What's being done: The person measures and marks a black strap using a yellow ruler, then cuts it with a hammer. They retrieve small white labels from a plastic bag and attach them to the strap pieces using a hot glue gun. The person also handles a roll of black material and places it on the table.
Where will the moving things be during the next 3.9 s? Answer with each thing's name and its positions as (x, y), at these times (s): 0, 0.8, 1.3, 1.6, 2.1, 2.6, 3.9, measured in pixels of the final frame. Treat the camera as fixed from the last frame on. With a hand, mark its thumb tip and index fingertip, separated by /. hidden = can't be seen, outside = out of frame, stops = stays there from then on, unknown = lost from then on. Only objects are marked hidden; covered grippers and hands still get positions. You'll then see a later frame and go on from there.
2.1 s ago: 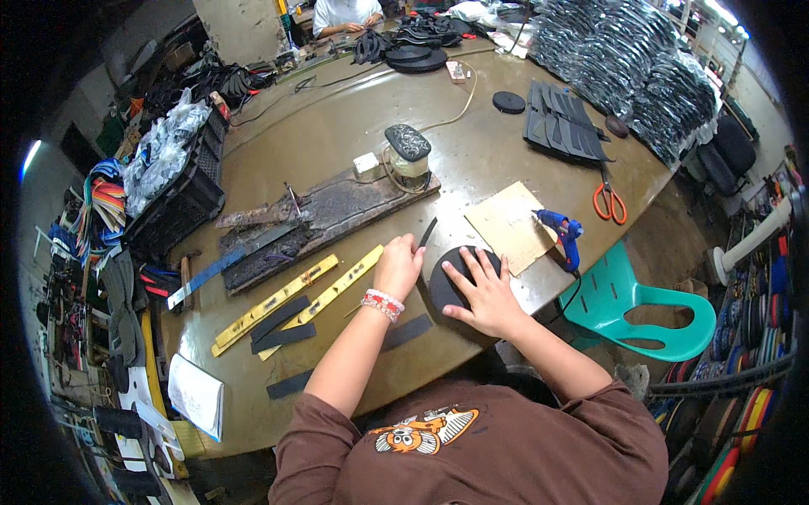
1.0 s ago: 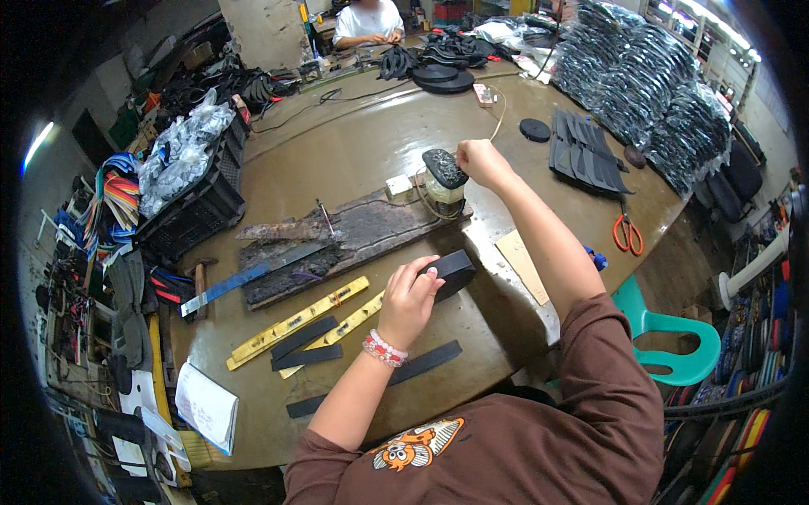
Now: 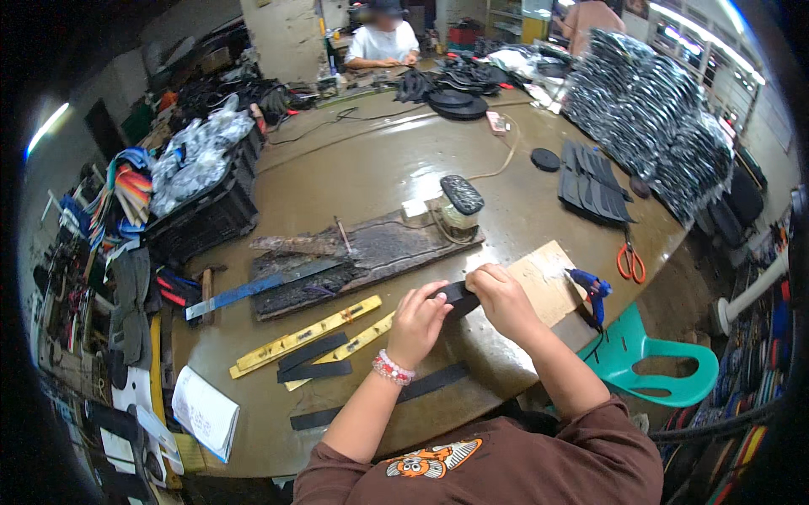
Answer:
large roll of black webbing: (456, 299) (429, 317) (427, 317) (424, 318) (414, 319) (413, 318) (408, 322)
left hand: (449, 309)/(442, 300) outside outside outside outside outside outside
right hand: (474, 291)/(472, 284) (461, 316)/(450, 290) (457, 321)/(449, 294) (458, 321)/(449, 293) (447, 319)/(436, 292) (444, 320)/(433, 292) (440, 324)/(428, 298)

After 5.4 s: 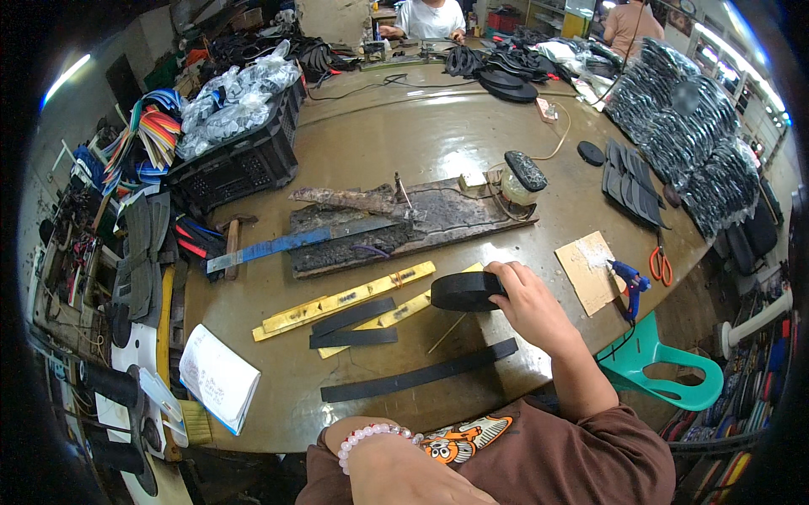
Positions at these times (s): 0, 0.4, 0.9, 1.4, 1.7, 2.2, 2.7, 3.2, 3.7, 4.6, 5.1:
large roll of black webbing: hidden (503, 281) (534, 271) (535, 264) (536, 262) (534, 260) (533, 261) (526, 264) (501, 260) (640, 231) (581, 191)
left hand: outside outside outside (279, 374)/(243, 367) (295, 386)/(257, 378) (296, 388)/(257, 379) unknown

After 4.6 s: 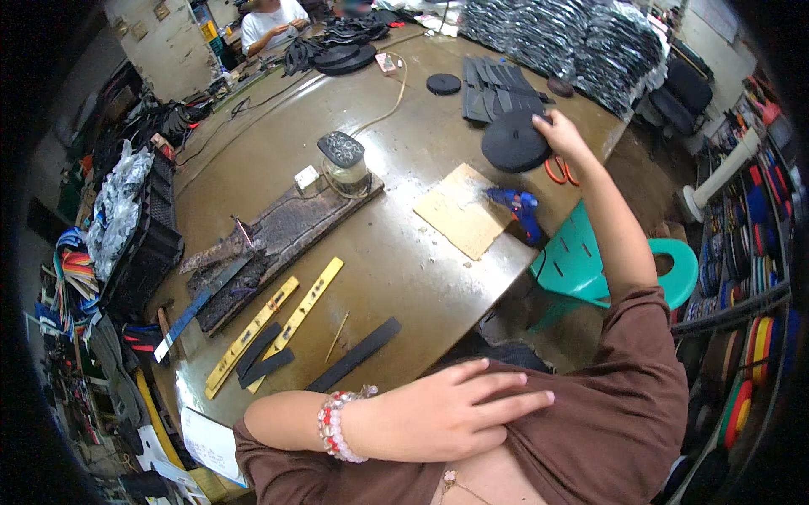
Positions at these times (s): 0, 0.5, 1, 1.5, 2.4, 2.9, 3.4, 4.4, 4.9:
large roll of black webbing: (516, 141) (434, 129) stops
small roll of black webbing: (442, 83) (442, 83) (441, 86) (436, 97) (433, 122) stops
left hand: (477, 441)/(482, 426) (467, 425)/(470, 409) (444, 365)/(438, 345) (426, 342)/(426, 329) (336, 394)/(333, 384) (341, 365)/(393, 329) (321, 397)/(308, 390) (259, 386)/(252, 381) (152, 215)/(137, 217)
right hand: (526, 117)/(540, 117) (489, 73)/(501, 85) (440, 91)/(456, 83) (429, 101)/(444, 80) (349, 317)/(343, 310) (355, 471)/(346, 474) (390, 339)/(372, 326) (374, 335)/(358, 315) (385, 329)/(380, 304)

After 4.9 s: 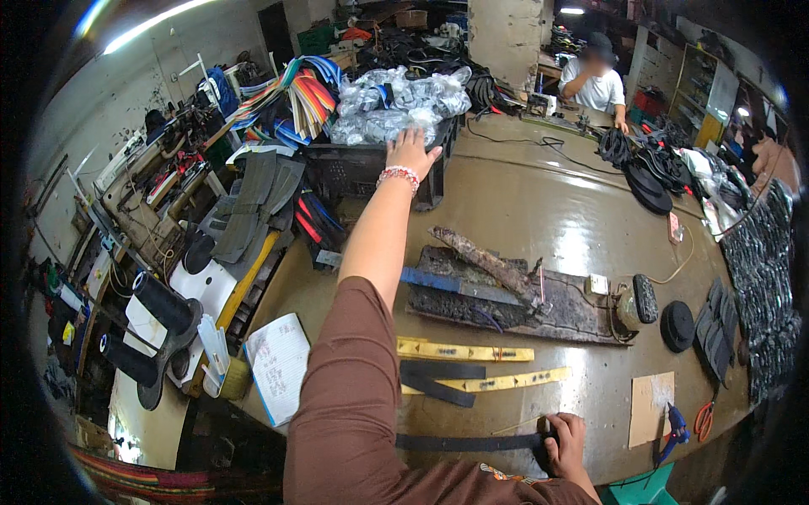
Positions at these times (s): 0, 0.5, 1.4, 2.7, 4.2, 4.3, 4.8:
clear plastic bag of labels: (431, 95) (431, 95) (431, 95) (422, 94) outside (365, 73) (523, 415)
left hand: (439, 151)/(420, 134) (435, 161)/(413, 147) (435, 162)/(415, 142) (421, 125)/(421, 106) (303, 12)/(307, 12) (276, 65)/(292, 59) (467, 413)/(471, 389)
right hand: (542, 440)/(551, 418) (540, 442)/(549, 420) (540, 446)/(551, 425) (514, 443)/(526, 438) (635, 223)/(625, 216) (614, 279)/(612, 277) (568, 370)/(562, 336)

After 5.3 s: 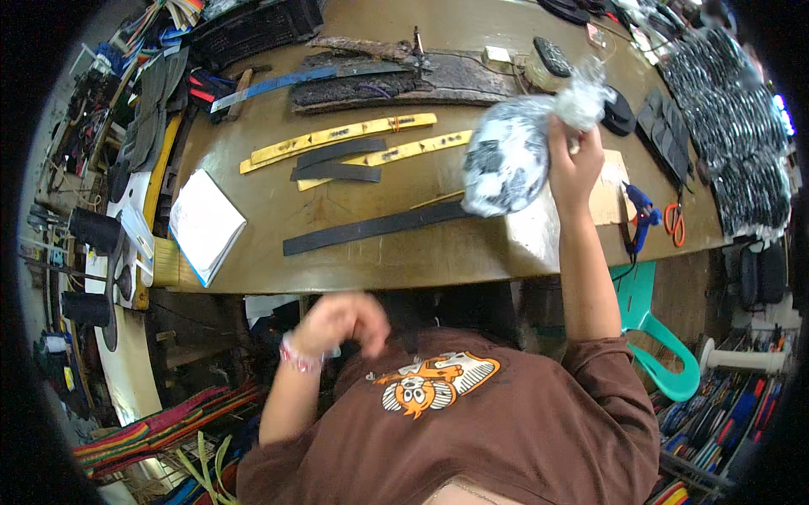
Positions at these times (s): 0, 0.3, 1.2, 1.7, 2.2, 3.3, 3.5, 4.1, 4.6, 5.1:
clear plastic bag of labels: (512, 154) (509, 179) (490, 162) (434, 144) (454, 151) (462, 150) (467, 149) (470, 150) (461, 118) (450, 141)
left hand: (345, 308)/(365, 309) (344, 387)/(350, 393) (434, 174)/(428, 189) (485, 143)/(473, 142) (455, 109)/(447, 112) (318, 84)/(321, 62) (321, 110)/(322, 91) (343, 107)/(343, 94) (345, 68)/(373, 77) (433, 100)/(446, 105)
right hand: (544, 122)/(552, 115) (540, 166)/(540, 156) (526, 128)/(529, 119) (492, 145)/(505, 117) (477, 150)/(475, 112) (516, 382)/(533, 372) (537, 392)/(549, 383) (542, 329)/(541, 317) (475, 105)/(482, 73) (489, 118)/(489, 117)

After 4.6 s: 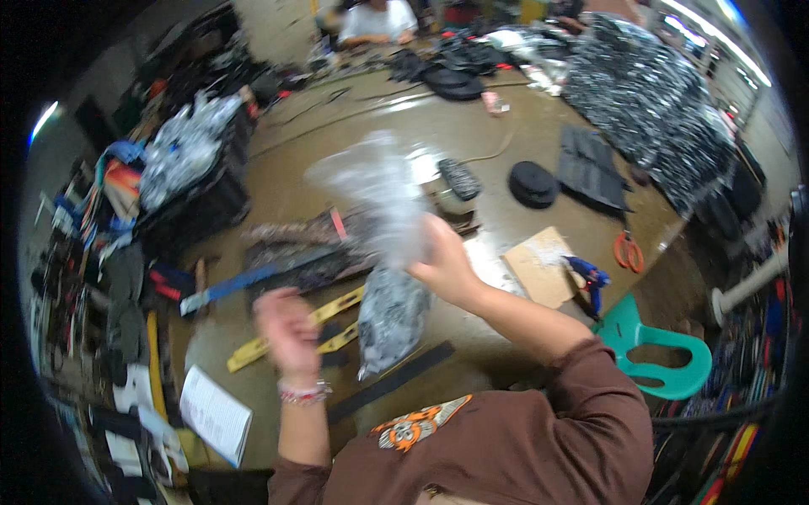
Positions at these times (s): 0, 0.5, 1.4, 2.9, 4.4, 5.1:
clear plastic bag of labels: (392, 297) (390, 318) (379, 310) stops
white printed label ribbon: hidden hidden (380, 311) (295, 230) (320, 226) (334, 230)
left hand: (280, 295)/(306, 291) (364, 289)/(377, 284) (361, 336)/(337, 307) (288, 220)/(295, 228) (316, 219)/(319, 224) (324, 226)/(321, 231)
right hand: (400, 276)/(396, 244) (417, 282)/(417, 280) (420, 292)/(419, 288) (345, 211)/(349, 209) (370, 197)/(360, 209) (356, 217)/(366, 223)

